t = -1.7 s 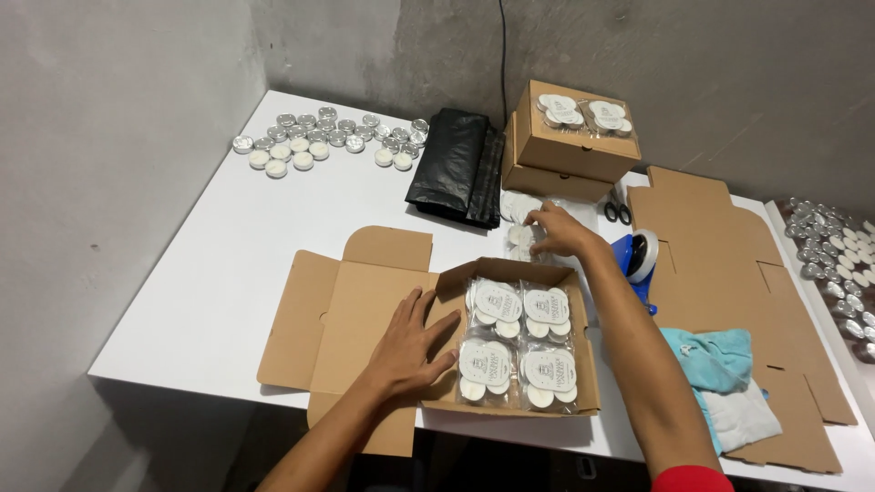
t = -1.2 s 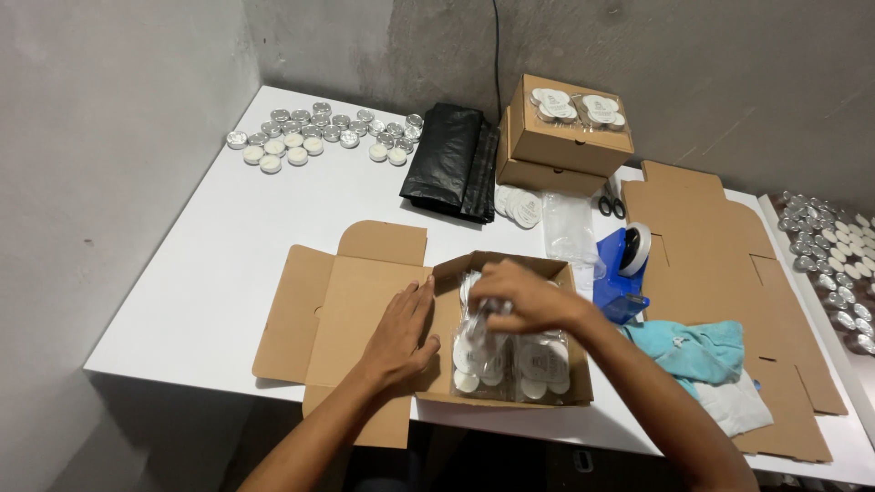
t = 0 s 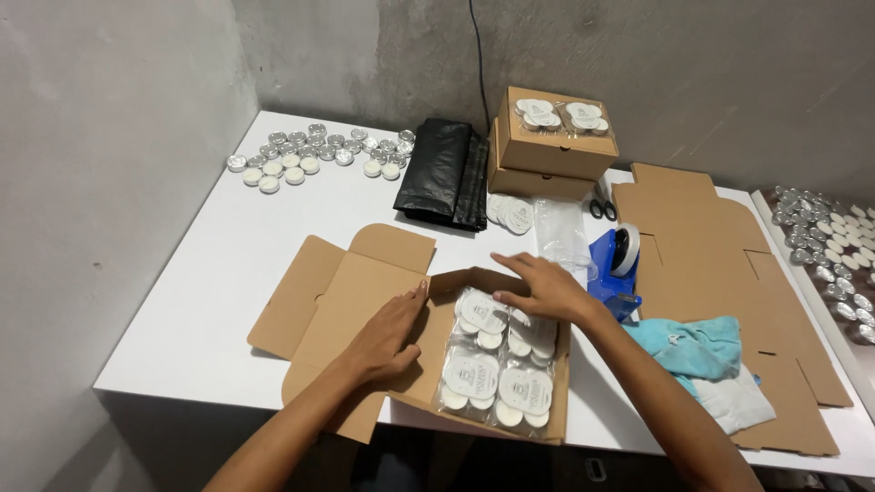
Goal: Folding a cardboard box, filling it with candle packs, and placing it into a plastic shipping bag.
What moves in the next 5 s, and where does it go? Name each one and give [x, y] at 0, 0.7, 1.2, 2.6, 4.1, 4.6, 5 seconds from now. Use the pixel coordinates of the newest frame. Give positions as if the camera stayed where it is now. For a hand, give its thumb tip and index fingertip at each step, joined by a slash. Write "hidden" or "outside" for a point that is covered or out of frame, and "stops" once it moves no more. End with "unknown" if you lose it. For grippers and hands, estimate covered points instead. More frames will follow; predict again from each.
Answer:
brown cardboard mailer box: [462, 353] [441, 384] [433, 397] [399, 393] [481, 297] [482, 305] [481, 305]
clear pack of white tealight candles: [481, 317] [470, 365] [461, 379] [429, 368] [501, 285] stops
left hand: [414, 350]/[426, 285] [392, 421]/[356, 372] [362, 424]/[370, 396] [310, 390]/[324, 376] [428, 278]/[420, 267] [423, 291]/[416, 279] [417, 298]/[409, 288]
right hand: [495, 300]/[491, 264] [515, 363]/[489, 318] [490, 371]/[468, 336] [456, 314]/[435, 331] [514, 286]/[527, 265] [524, 294]/[533, 274] [526, 293]/[535, 270]

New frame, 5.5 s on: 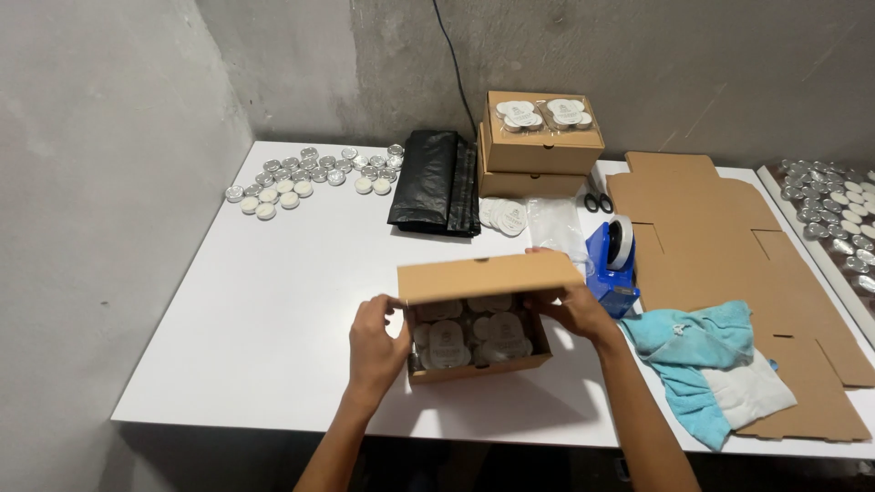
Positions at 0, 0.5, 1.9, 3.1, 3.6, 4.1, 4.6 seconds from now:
left hand: [409, 315]/[401, 312] [409, 381]/[417, 315] [449, 380]/[451, 354] [458, 373]/[473, 352] [463, 377]/[460, 348] [430, 359]/[432, 346] [432, 360]/[430, 348]
right hand: [528, 307]/[536, 249] [574, 368]/[531, 286] [516, 377]/[515, 337] [488, 376]/[488, 343] [502, 370]/[499, 338] [519, 346]/[513, 325] [519, 350]/[513, 332]

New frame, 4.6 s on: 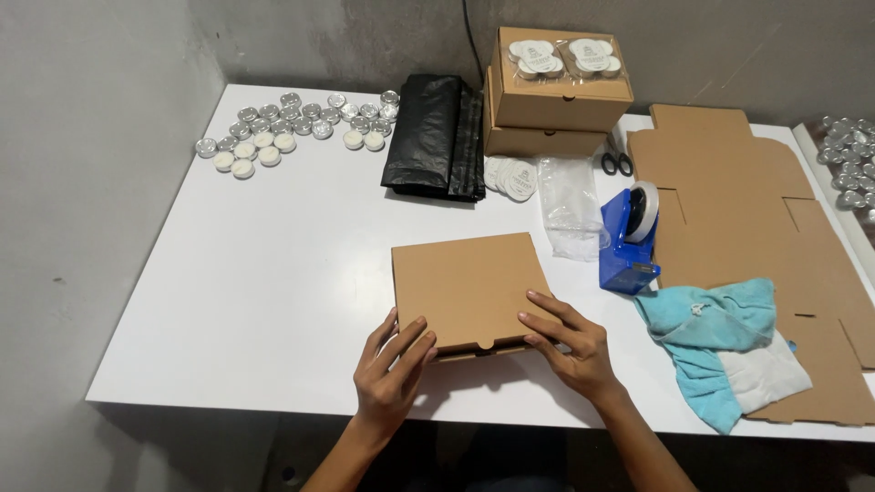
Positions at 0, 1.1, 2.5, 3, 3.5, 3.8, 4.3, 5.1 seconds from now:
brown cardboard mailer box: [469, 294] [468, 296] [571, 338] [571, 338] [571, 338] [571, 338] [576, 340] [487, 379]
black plastic shipping bag: [422, 133] [422, 133] [377, 286] [378, 305] [355, 278] [344, 266] [348, 267] [343, 274]
left hand: [433, 343]/[431, 332] [452, 360]/[454, 347] [289, 269]/[276, 266] [287, 267]/[289, 260] [390, 340]/[363, 301] [385, 345]/[387, 322] [375, 328]/[379, 328] [394, 335]/[388, 329]
right hand: [529, 332]/[523, 312] [498, 351]/[493, 335] [424, 394]/[424, 357] [401, 408]/[411, 362] [433, 402]/[445, 356] [550, 438]/[646, 357] [573, 412]/[626, 352] [530, 461]/[545, 372]

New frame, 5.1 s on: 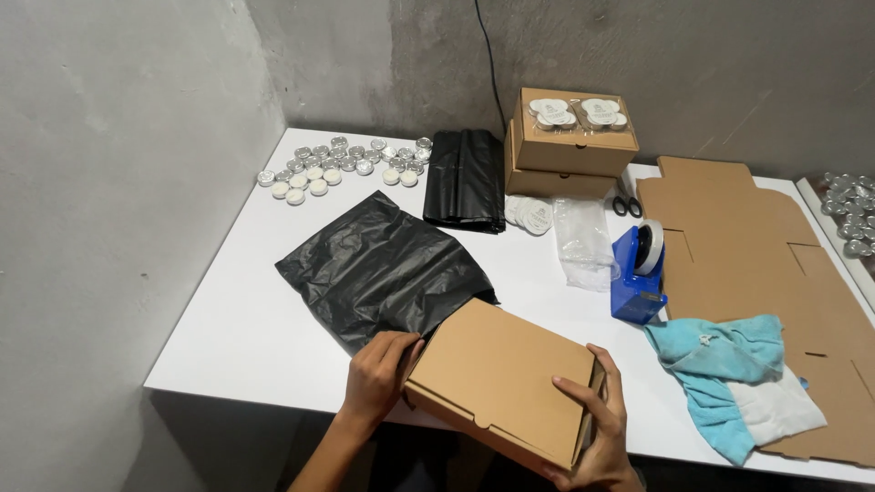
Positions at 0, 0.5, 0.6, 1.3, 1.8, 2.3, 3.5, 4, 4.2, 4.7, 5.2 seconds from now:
brown cardboard mailer box: [503, 383] [505, 359] [503, 363] [477, 385] [475, 387] [470, 385] [453, 373] [467, 378] [468, 375] [469, 344] [466, 309]
black plastic shipping bag: [386, 276] [376, 274] [379, 276] [388, 267] [395, 267] [409, 267] [426, 257] [453, 264] [456, 259] [458, 271] [461, 284]
left hand: [420, 342]/[416, 337] [416, 337]/[416, 329] [421, 338]/[420, 333] [405, 366]/[382, 341] [423, 400]/[384, 361] [411, 386]/[390, 345] [383, 365]/[379, 334] [403, 365]/[398, 337] [409, 388]/[397, 339] [450, 416]/[392, 346] [437, 371]/[411, 331]
right hand: [541, 466]/[556, 382] [507, 437]/[549, 374] [500, 443]/[543, 376] [528, 315]/[517, 287] [496, 310]/[504, 318] [507, 323]/[512, 331] [514, 327]/[509, 328] [522, 382]/[528, 348] [541, 465]/[540, 337] [505, 413]/[525, 347] [493, 376]/[513, 318]

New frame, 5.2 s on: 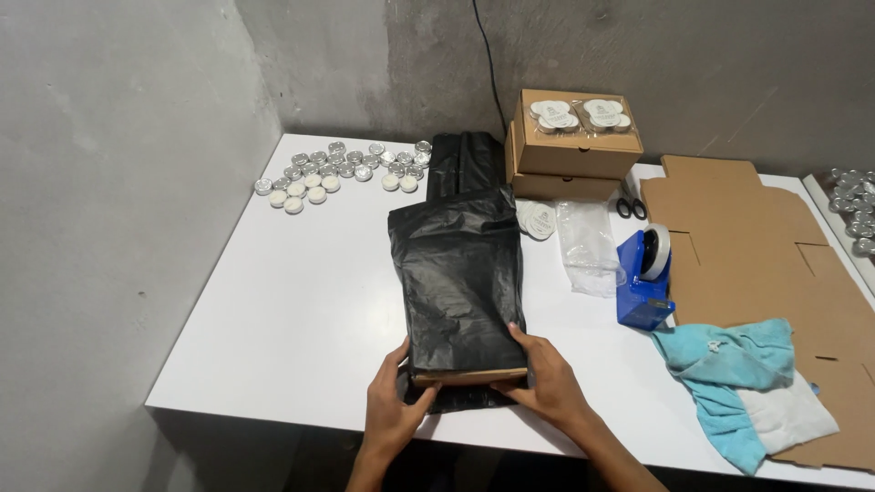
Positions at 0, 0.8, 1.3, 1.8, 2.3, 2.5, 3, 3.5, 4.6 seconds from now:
black plastic shipping bag: [461, 295] [463, 296] [470, 333] [472, 327] [483, 345] [480, 349] [479, 340] [477, 342] [477, 314]
left hand: [438, 381]/[410, 340] [426, 339]/[404, 311] [419, 377]/[413, 368] [418, 382]/[428, 343] [410, 471]/[417, 449] [408, 454]/[420, 437] [400, 440]/[406, 429] [413, 413]/[422, 404] [399, 364]/[396, 355]
right hand: [495, 383]/[514, 324] [518, 339]/[506, 297] [551, 399]/[518, 355] [550, 386]/[524, 332] [587, 440]/[567, 405] [590, 431]/[565, 398] [578, 408]/[569, 390] [556, 385]/[537, 383] [555, 337]/[573, 362]

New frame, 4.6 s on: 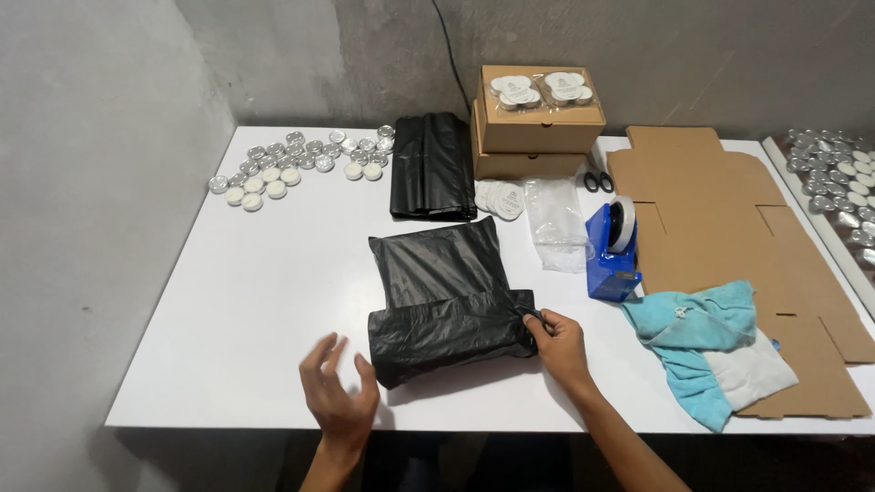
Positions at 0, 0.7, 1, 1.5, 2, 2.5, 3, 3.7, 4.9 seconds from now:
black plastic shipping bag: [447, 301] [453, 297] [453, 296] [451, 293] [440, 295] [442, 296] [443, 296] [447, 305] [459, 396]
strip of clear tape: hidden hidden [630, 264] [622, 292] [462, 306] [456, 296] [460, 304] [444, 312] hidden
left hand: [367, 360]/[362, 351] [447, 375]/[428, 335] [448, 376]/[428, 335] [446, 375]/[427, 335] [462, 363]/[434, 319] [466, 363]/[441, 313] [476, 359]/[450, 305] [437, 376]/[435, 313] [362, 418]/[377, 400]
right hand: [526, 317]/[545, 340] [625, 260]/[620, 269] [635, 268]/[634, 276] [619, 289]/[621, 285] [472, 312]/[460, 309] [467, 298]/[455, 293] [483, 279]/[484, 256] [497, 296]/[470, 283] [536, 402]/[527, 382]

